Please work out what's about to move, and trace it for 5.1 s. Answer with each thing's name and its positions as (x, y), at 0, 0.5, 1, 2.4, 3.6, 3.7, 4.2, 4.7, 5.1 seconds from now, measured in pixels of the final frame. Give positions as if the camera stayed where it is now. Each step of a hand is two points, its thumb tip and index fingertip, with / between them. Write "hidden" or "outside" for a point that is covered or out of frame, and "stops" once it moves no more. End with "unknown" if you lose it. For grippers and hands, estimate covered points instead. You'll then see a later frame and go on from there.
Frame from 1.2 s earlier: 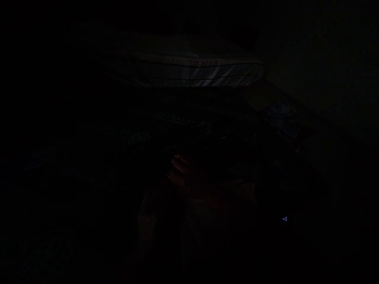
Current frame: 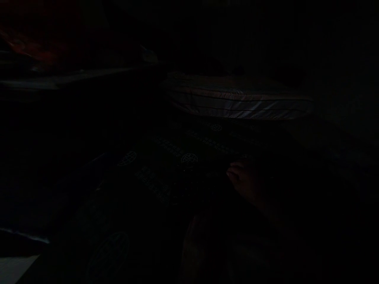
left hand: (224, 235)/(221, 218) (224, 238)/(221, 222) (223, 239)/(221, 222) (220, 238)/(226, 227) (220, 235)/(226, 227) (221, 235)/(226, 227) (227, 242)/(225, 225) stops
right hand: (229, 173)/(226, 176) (220, 158)/(219, 159) (219, 159)/(218, 160) (227, 201)/(224, 202) (227, 202)/(224, 204) (228, 203)/(223, 202) (226, 209)/(220, 203) (225, 212)/(220, 209) (225, 211)/(221, 205)

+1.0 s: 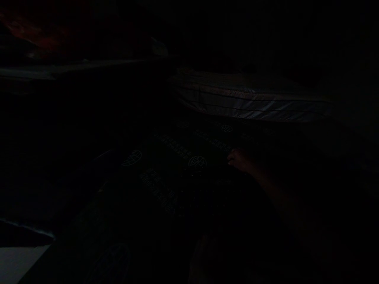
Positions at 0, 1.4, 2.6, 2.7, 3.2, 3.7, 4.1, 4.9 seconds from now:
left hand: (238, 264)/(235, 242) (232, 257)/(239, 245) (232, 255)/(238, 245) (233, 254)/(239, 245) (242, 267)/(239, 245) (241, 265)/(237, 244) (242, 266)/(238, 244) (241, 259)/(236, 238)
right hand: (229, 163)/(228, 164) (240, 214)/(236, 215) (240, 215)/(236, 217) (241, 217)/(234, 214) (240, 225)/(232, 216) (239, 228)/(233, 223) (239, 227)/(234, 219) (235, 223)/(233, 214)

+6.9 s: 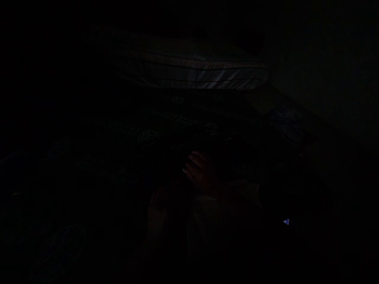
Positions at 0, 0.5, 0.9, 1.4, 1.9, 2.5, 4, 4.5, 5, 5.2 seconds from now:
right hand: (184, 172)/(185, 168) (187, 170)/(186, 166) (189, 168)/(187, 165) (208, 154)/(206, 152) (212, 152)/(210, 151) (187, 180)/(182, 174) (184, 133)/(185, 135) (184, 134)/(185, 135) (183, 134)/(182, 135) (190, 151)/(188, 151)

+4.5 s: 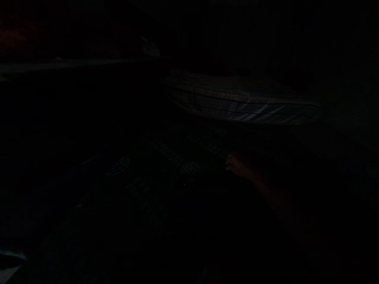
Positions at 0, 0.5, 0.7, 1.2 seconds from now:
right hand: (228, 169)/(229, 170) (231, 173)/(230, 173) (241, 199)/(237, 198) (242, 228)/(236, 225)

